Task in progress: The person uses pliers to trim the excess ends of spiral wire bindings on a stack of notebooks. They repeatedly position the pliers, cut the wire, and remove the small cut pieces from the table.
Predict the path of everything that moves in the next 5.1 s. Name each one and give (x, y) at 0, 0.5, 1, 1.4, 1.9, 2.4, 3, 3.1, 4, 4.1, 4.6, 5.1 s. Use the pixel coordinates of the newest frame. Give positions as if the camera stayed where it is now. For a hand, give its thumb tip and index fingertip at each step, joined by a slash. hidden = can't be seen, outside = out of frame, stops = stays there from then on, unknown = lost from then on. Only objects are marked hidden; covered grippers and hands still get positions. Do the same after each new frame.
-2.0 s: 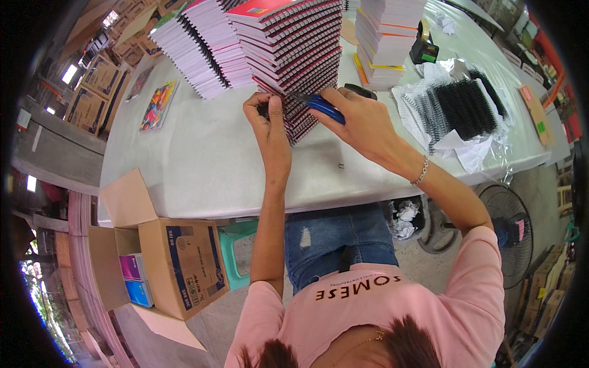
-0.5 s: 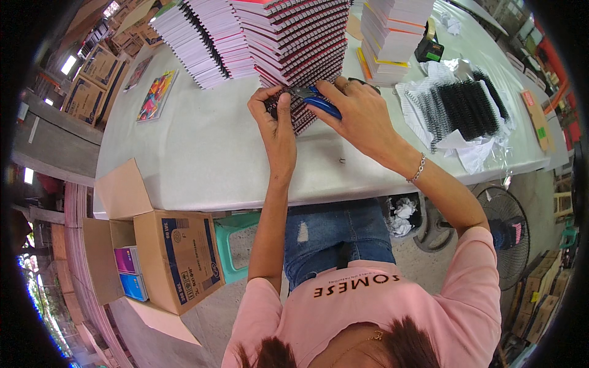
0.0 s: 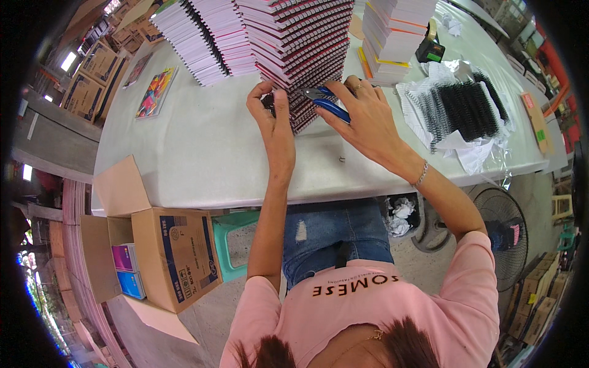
blue-handled cutting pliers: (326, 102) (318, 102) (320, 106) (322, 109) (317, 110) (324, 114) (319, 117) (320, 118) (320, 118) (318, 118) (337, 118) (372, 118)
bunch of black spiral wire offcuts: (269, 103) (272, 107) (277, 111) (271, 111) (277, 115) (270, 116) (279, 119) (277, 119) (282, 122) (282, 122) (275, 121) (269, 128)
left hand: (277, 92)/(272, 86) (281, 95)/(275, 91) (288, 101)/(278, 94) (279, 102)/(274, 96) (288, 107)/(280, 101) (278, 107)/(272, 100) (287, 110)/(281, 104) (284, 109)/(280, 104) (292, 113)/(285, 110) (292, 114)/(285, 110) (281, 112)/(278, 108) (247, 123)/(251, 117)
right hand: (319, 112)/(330, 89) (312, 113)/(326, 98) (315, 117)/(324, 93) (316, 117)/(326, 102) (313, 122)/(322, 99) (319, 123)/(328, 102) (314, 125)/(326, 114) (315, 127)/(326, 112) (316, 130)/(324, 103) (315, 129)/(322, 104) (327, 125)/(337, 112) (341, 146)/(349, 117)

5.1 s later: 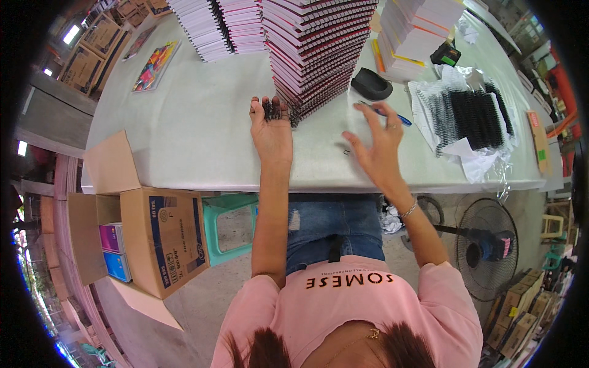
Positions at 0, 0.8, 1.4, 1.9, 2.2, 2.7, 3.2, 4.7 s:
blue-handled cutting pliers: (382, 113) (379, 120) (379, 120) (379, 120) (379, 120) (379, 120) (379, 120) (394, 103)
bunch of black spiral wire offcuts: (271, 110) (329, 160) (403, 230) (406, 201) (405, 203) (392, 217) hidden hidden
left hand: (249, 103)/(254, 97) (341, 156)/(342, 150) (411, 242)/(416, 234) (398, 247)/(398, 244) (398, 244)/(402, 240) (332, 135)/(318, 124) (315, 105)/(269, 87) (288, 117)/(283, 106)
right hand: (346, 137)/(358, 108) (357, 145)/(333, 143) (408, 214)/(402, 209) (416, 198)/(407, 194) (411, 202)/(406, 197) (402, 210)/(382, 199) (388, 117)/(381, 108) (394, 115)/(395, 100)

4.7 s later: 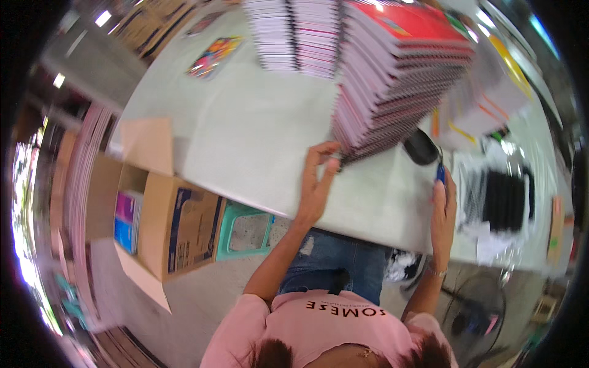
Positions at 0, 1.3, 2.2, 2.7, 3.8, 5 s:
blue-handled cutting pliers: (441, 173) (372, 172) (377, 176) (373, 173) (368, 174) (372, 181)
right hand: (437, 185)/(442, 169) (365, 182)/(384, 158) (367, 184)/(385, 163) (365, 181)/(382, 163) (361, 181)/(373, 173) (364, 188)/(381, 171)

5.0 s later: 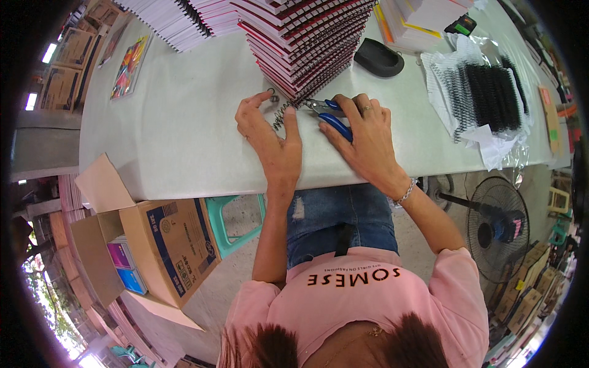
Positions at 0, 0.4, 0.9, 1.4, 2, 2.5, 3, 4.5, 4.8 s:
left hand: (290, 110)/(272, 98) (294, 111)/(281, 102) (289, 112)/(275, 101) (297, 110)/(282, 100) (294, 109)/(282, 101) (282, 109)/(273, 98) (293, 114)/(277, 93) (294, 108)/(283, 103) (294, 109)/(283, 102)

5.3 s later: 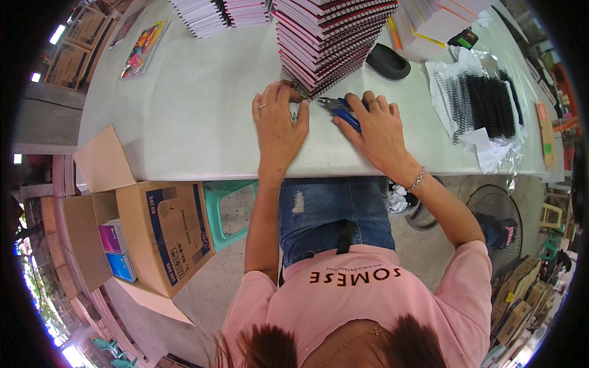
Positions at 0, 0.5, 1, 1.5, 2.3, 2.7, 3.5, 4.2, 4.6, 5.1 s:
blue-handled cutting pliers: (339, 110) (333, 108) (376, 103) (397, 103) (397, 103) (397, 103) (397, 103) (392, 103) (402, 66) (372, 8)
bunch of black spiral wire offcuts: (294, 112) (294, 112) (309, 103) (323, 120) (393, 122) (451, 198) hidden hidden hidden hidden
left hand: (304, 102)/(294, 95) (303, 103)/(295, 96) (309, 112)/(302, 105) (316, 135)/(310, 108) (310, 127)/(308, 113) (318, 129)/(321, 122) (314, 128)/(316, 124) outside outside outside
right hand: (338, 120)/(349, 101) (333, 116)/(345, 102) (370, 118)/(382, 91) (314, 156)/(315, 100) (367, 131)/(362, 121) (445, 199)/(438, 193) (405, 208)/(394, 201) (386, 118)/(403, 91) (400, 84)/(390, 58) (348, 32)/outside

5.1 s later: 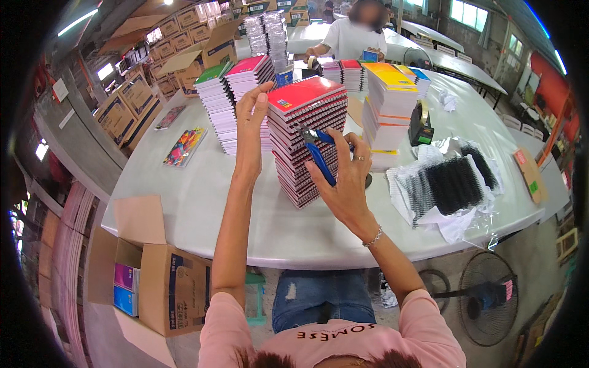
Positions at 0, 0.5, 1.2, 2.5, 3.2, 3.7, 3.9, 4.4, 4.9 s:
blue-handled cutting pliers: (318, 150) (310, 148) (312, 155) (315, 162) (314, 166) (312, 170) (306, 176) (312, 173) (311, 180)
left hand: (264, 93)/(270, 85) (283, 98)/(279, 93) stops
right hand: (309, 166)/(332, 131) (298, 166)/(323, 132) (306, 175)/(324, 145) (311, 174)/(319, 159) (307, 182)/(316, 161) (306, 186)/(325, 158) (310, 183)/(309, 177) (308, 188)/(325, 162) (320, 174)/(301, 188)

